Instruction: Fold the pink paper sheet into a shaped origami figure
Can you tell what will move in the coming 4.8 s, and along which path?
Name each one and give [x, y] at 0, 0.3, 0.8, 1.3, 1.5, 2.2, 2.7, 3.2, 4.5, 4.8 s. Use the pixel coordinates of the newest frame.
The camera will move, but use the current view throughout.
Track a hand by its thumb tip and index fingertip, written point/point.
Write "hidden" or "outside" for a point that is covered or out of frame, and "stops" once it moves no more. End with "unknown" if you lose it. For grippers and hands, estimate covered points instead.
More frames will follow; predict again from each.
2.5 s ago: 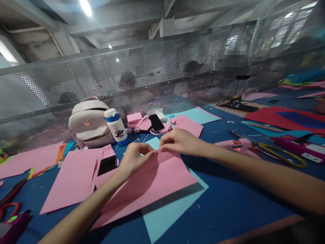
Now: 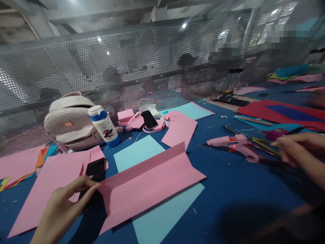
creased pink paper sheet: [150, 185] [147, 180] [147, 180] [147, 179] [148, 180] [148, 180] [152, 174] [157, 174] [153, 180] [153, 176]
pink hot glue gun: [237, 144] [238, 145] [219, 134] [216, 130] stops
left hand: [99, 186]/[95, 189] [104, 185]/[106, 181] [110, 185]/[113, 181] [112, 182]/[117, 179] [115, 178]/[120, 174] [126, 214]/[137, 203] [117, 190]/[114, 200] [115, 163]/[91, 178] [114, 191]/[135, 195] [126, 180]/[134, 162]

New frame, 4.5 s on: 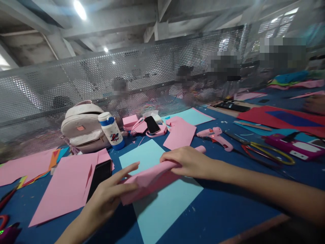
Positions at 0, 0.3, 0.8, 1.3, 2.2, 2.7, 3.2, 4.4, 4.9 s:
creased pink paper sheet: [155, 178] [154, 174] [150, 163] [151, 163] [156, 147] [152, 152] [152, 156] [148, 162] [153, 163]
left hand: [121, 185]/[139, 189] [131, 176]/[138, 161] [138, 161]/[142, 162] [138, 162]/[142, 161] [130, 151]/[132, 150] [125, 152]/[129, 151] [130, 154]/[133, 157] [134, 156]/[141, 156] [143, 161]/[144, 164]
right hand: [175, 166]/[166, 167] [171, 162]/[164, 164] [152, 157]/[153, 156] [154, 155]/[154, 155] [163, 135]/[159, 137] [160, 147]/[157, 147] [154, 154]/[151, 154] [151, 159]/[148, 157] [151, 160]/[146, 161]

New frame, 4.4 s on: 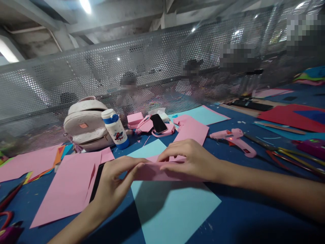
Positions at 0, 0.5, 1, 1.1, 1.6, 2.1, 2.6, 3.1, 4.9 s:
creased pink paper sheet: [158, 171] [164, 173] [162, 169] [161, 167] [164, 170] [164, 167] [165, 169] [166, 180] [147, 167]
left hand: [141, 163]/[150, 164] [152, 170]/[153, 174] [140, 165]/[142, 169] [136, 162]/[138, 166] [142, 161]/[146, 161] [144, 162]/[151, 162] [145, 155]/[148, 153] [153, 168]/[156, 170] [97, 139]/[101, 143]
right hand: [161, 167]/[158, 164] [161, 168]/[155, 169] [165, 160]/[161, 162] [167, 157]/[165, 159] [166, 160]/[163, 161] [168, 156]/[163, 158] [168, 147]/[167, 152] [164, 155]/[162, 159] [165, 154]/[166, 159]

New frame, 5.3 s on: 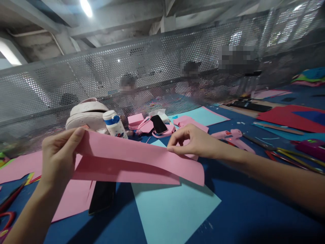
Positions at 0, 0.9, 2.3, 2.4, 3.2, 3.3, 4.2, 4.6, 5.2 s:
creased pink paper sheet: [137, 161] [125, 153] [152, 145] [157, 148] [178, 192] [180, 197] [174, 213] [170, 213] [174, 190]
left hand: [83, 129]/[84, 141] [78, 125]/[77, 132] [117, 137]/[113, 124] [123, 142]/[121, 134] [137, 178]/[144, 185] [141, 183]/[145, 193] [132, 202]/[130, 217] [125, 212]/[130, 220] [151, 199]/[161, 191]
right hand: [168, 149]/[171, 154] [171, 139]/[174, 141] [176, 141]/[177, 144] [176, 142]/[186, 147] [174, 173]/[186, 179] [173, 178]/[182, 185] [197, 177]/[201, 185] [209, 170]/[208, 177] [192, 179]/[182, 180]

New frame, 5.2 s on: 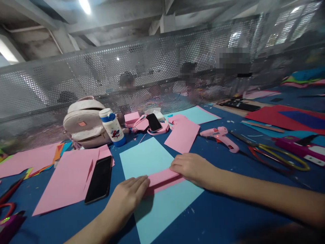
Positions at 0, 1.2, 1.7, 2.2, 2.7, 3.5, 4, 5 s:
creased pink paper sheet: [162, 180] [161, 178] [167, 178] [177, 177] [180, 175] [167, 174] [162, 176] [158, 182]
left hand: [141, 188]/[151, 181] [133, 221]/[133, 184] [130, 197]/[131, 172] [143, 184]/[140, 159] [151, 172]/[148, 163] [145, 168]/[130, 178] [138, 167]/[143, 161] unknown
right hand: [180, 170]/[171, 172] [202, 191]/[189, 160] [189, 182]/[178, 163] [174, 161]/[169, 165] [169, 149]/[161, 144] [170, 147]/[167, 148] [174, 154]/[165, 155] [172, 159]/[158, 162]

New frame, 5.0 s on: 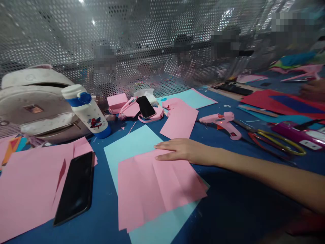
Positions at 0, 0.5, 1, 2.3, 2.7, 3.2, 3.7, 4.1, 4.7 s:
creased pink paper sheet: [157, 184] [157, 187] [165, 185] [156, 184] stops
right hand: [173, 153]/[157, 159] [172, 153]/[156, 160] [172, 153]/[157, 159] [172, 190]/[155, 185] [174, 188]/[156, 185] [174, 189]/[157, 187] [174, 189]/[157, 187] [173, 188]/[156, 187] [175, 200]/[159, 197]

